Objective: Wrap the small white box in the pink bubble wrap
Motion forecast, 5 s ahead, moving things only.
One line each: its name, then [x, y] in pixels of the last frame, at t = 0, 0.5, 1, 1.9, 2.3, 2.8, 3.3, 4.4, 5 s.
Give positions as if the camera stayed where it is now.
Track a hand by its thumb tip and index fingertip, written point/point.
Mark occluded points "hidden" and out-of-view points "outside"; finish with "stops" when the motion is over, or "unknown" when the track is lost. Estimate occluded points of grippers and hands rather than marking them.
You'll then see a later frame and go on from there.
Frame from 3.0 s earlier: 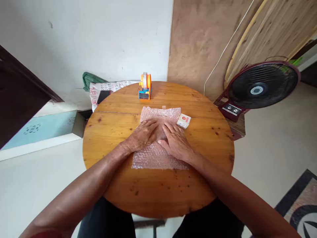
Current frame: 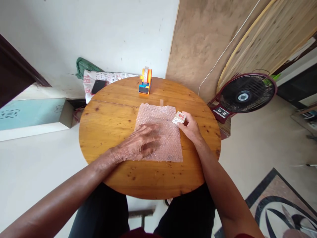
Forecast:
small white box: [179, 118] [179, 119] [173, 124] [154, 145] [152, 129] [166, 122] [161, 129] [159, 131] [159, 131]
left hand: [154, 150]/[162, 140] [171, 154]/[173, 139] [171, 154]/[173, 139] unknown

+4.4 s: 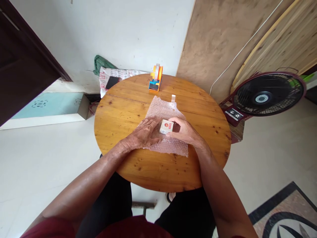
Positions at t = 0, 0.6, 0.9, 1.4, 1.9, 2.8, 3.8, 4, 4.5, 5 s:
pink bubble wrap sheet: [164, 128] [164, 128] [164, 128] [165, 126] [168, 126] [169, 120] stops
left hand: [160, 140]/[161, 119] [160, 140]/[162, 120] [160, 140]/[162, 120] [159, 137]/[158, 119] [154, 144]/[156, 145] [165, 125]/[160, 126] [168, 124]/[161, 126] [168, 124]/[161, 126] [167, 123]/[160, 126] [169, 125]/[162, 122]
right hand: [167, 135]/[167, 125] [168, 135]/[167, 125] [168, 136]/[167, 124] [178, 116]/[173, 115] [177, 117]/[173, 122] [175, 129]/[177, 129] [175, 125]/[177, 127] stops

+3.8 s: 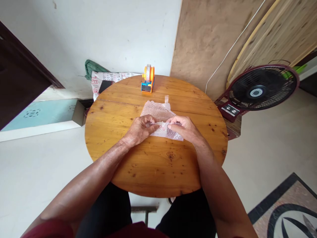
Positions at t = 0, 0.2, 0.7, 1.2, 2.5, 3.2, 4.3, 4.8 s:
left hand: [161, 126]/[154, 128] [160, 126]/[154, 128] [160, 126]/[153, 128] [162, 127]/[155, 124] [162, 126]/[158, 122] [158, 129]/[154, 123] [153, 130]/[144, 130] [153, 128]/[146, 129]
right hand: [168, 126]/[171, 129] [168, 126]/[170, 129] [168, 126]/[169, 127] [169, 125]/[170, 128] [164, 128]/[160, 129] stops

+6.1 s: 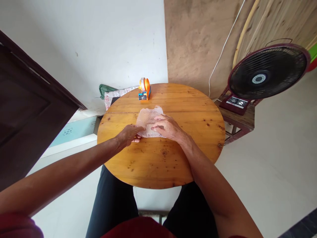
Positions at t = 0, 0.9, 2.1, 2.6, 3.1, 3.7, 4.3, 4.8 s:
pink bubble wrap sheet: [150, 123] [152, 123] [155, 122] [157, 122] [156, 122] [157, 122] [156, 121] [153, 120]
left hand: [146, 129]/[143, 131] [148, 126]/[146, 126] [152, 129]/[153, 129] [151, 131]/[155, 127] stops
right hand: [154, 128]/[152, 128] [154, 127]/[152, 129] [159, 127]/[156, 122] [163, 126]/[163, 126] [162, 126]/[166, 129] [163, 127]/[168, 129] [162, 127]/[167, 128] [155, 122]/[159, 118]

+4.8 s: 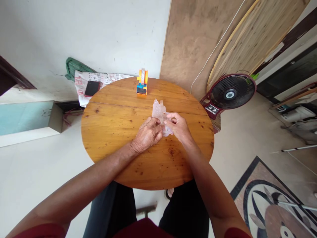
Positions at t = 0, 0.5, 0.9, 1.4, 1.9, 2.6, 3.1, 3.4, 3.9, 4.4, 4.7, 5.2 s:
left hand: [161, 131]/[165, 128] [161, 131]/[164, 127] [160, 130]/[162, 121] [160, 130]/[159, 127] [164, 128]/[160, 128] [161, 128]/[159, 127] [163, 128]/[164, 116] [162, 128]/[163, 117] [162, 129]/[165, 116] [162, 128]/[165, 121] [162, 128]/[166, 124] [162, 128]/[166, 124]
right hand: [164, 122]/[166, 118] [166, 123]/[165, 112] [167, 129]/[164, 113] [167, 132]/[164, 113] [171, 129]/[162, 112] [166, 111]/[164, 110] [166, 106]/[167, 109] [165, 103]/[166, 106] [164, 116]/[162, 113] [159, 118]/[157, 118] [162, 116]/[158, 118] [166, 112]/[160, 114]

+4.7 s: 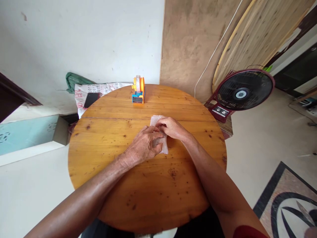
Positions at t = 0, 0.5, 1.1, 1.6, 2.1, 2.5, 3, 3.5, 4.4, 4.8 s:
left hand: [159, 144]/[164, 138] [160, 144]/[164, 138] [159, 144]/[164, 139] [159, 144]/[164, 139] [159, 144]/[164, 139] [159, 144]/[164, 138] [160, 144]/[165, 138] [160, 144]/[163, 138] [159, 143]/[150, 145] [159, 143]/[150, 146]
right hand: [160, 127]/[155, 130] [164, 123]/[157, 125] [165, 120]/[161, 121] [162, 120]/[163, 116] [159, 120]/[160, 120] [159, 119]/[163, 120] [158, 116]/[163, 119] [159, 117]/[163, 118] [158, 121]/[162, 122] [159, 131]/[162, 132]

